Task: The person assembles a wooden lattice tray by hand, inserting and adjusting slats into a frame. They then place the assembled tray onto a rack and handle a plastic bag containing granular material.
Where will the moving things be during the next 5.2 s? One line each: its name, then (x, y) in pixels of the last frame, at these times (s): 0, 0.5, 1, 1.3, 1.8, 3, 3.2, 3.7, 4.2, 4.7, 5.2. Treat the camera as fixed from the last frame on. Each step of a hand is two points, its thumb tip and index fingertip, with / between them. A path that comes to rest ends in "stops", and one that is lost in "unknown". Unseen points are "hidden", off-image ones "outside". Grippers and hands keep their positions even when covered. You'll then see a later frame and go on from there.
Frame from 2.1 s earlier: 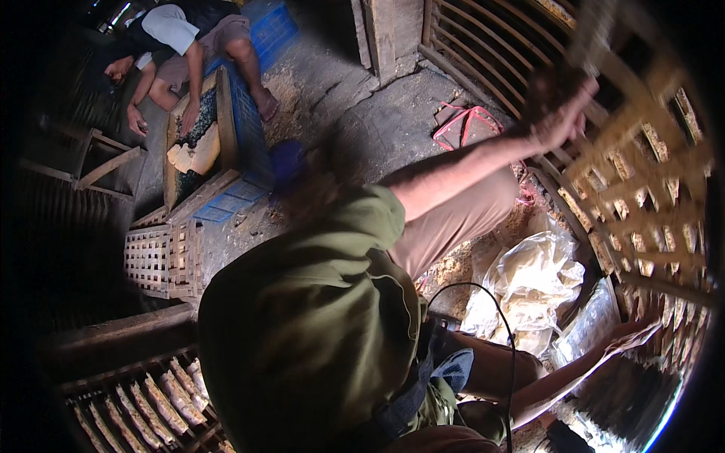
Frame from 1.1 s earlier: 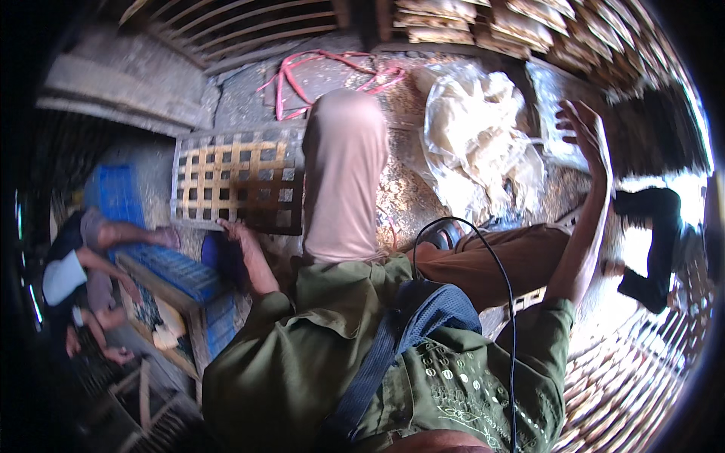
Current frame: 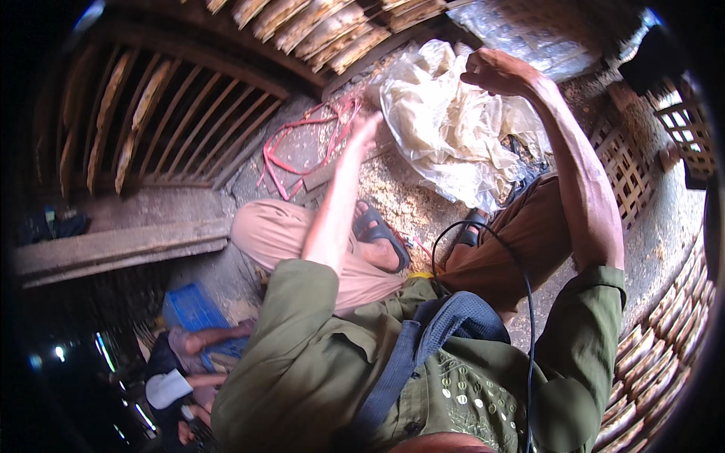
translucent plastic sheet: (425, 108) (421, 93) (362, 105) (335, 82) (316, 36) (327, 91) (325, 72) (293, 72) (273, 63) (278, 73) (336, 114)
left hand: (362, 114)/(347, 120) (363, 62)/(367, 62) (348, 72)/(347, 60) (267, 60)/(263, 57) (207, 42)/(221, 31) (318, 32)/(316, 19) (289, 26)/(285, 16) (224, 37)/(222, 33) (189, 51)/(193, 51) (174, 64)/(185, 71) (358, 61)/(354, 40)
right hand: (443, 70)/(460, 73) (464, 63)/(474, 58) (399, 48)/(386, 16) (435, 19)/(430, 14) outside (336, 54)/(348, 29) (356, 84)/(368, 73) (366, 81)/(375, 75) (370, 74)/(385, 77) (410, 77)/(418, 61) (375, 74)/(378, 63)

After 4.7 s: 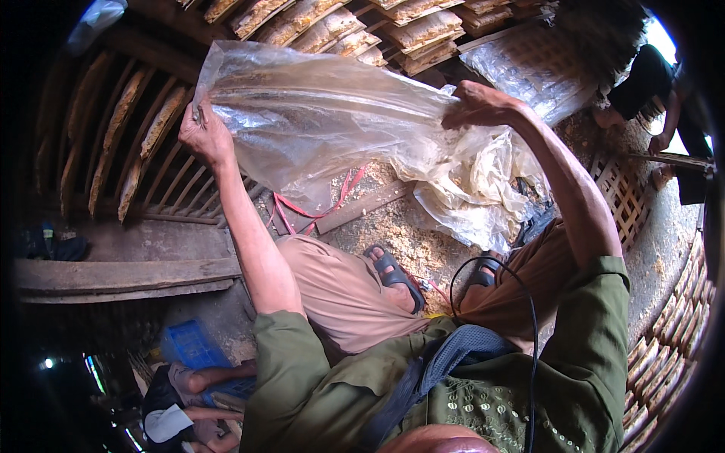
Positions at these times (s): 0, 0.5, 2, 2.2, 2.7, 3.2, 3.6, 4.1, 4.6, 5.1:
translucent plastic sheet: (328, 119) (380, 165) (361, 130) (357, 122) (358, 118) (409, 127) (405, 132) (378, 126) (362, 127) (348, 125)
left hand: (203, 89)/(213, 99) (400, 112)/(396, 89) (303, 56)/(303, 59) (290, 58)/(295, 61) (260, 62)/(254, 66) (383, 96)/(374, 91) (379, 73)/(370, 72) (333, 59)/(328, 60) (299, 51)/(300, 58) (230, 70)/(231, 74)
right hand: (445, 130)/(448, 112) (417, 127)/(417, 115) (413, 115)/(410, 83) (424, 121)/(424, 84) (429, 105)/(440, 94) (426, 75)/(424, 54) (381, 93)/(378, 84) (387, 102)/(383, 106) (393, 120)/(392, 119) (443, 105)/(444, 109)

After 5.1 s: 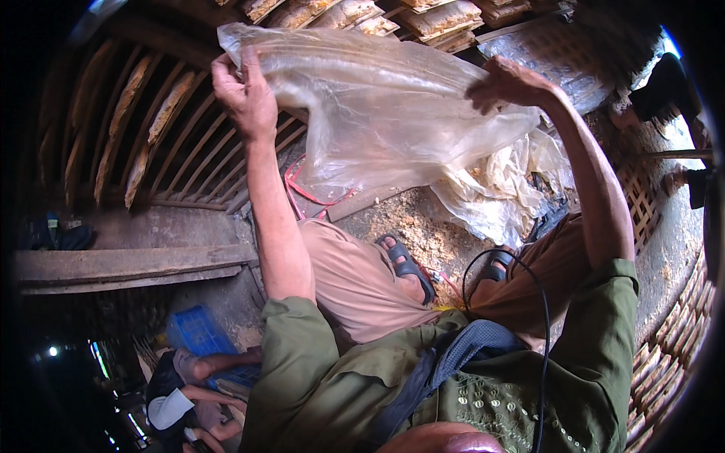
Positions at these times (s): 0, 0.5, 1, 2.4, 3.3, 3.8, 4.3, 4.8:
translucent plastic sheet: (374, 108) (378, 89) (387, 80) (397, 90) (500, 70) (476, 78) (438, 64) (394, 73)
left hand: (249, 45)/(250, 51) (225, 70)/(223, 74) (213, 81)/(201, 89) (296, 48)/(312, 39) (401, 111)/(398, 96) (317, 77)/(313, 76) (271, 83)/(272, 84) (243, 101)/(244, 97)
right hand: (472, 94)/(472, 98) (510, 62)/(519, 48) (530, 44)/(529, 36) (458, 45)/(466, 9) outside (605, 14)/(599, 12) (583, 9)/(574, 2) (552, 9)/(544, 7)

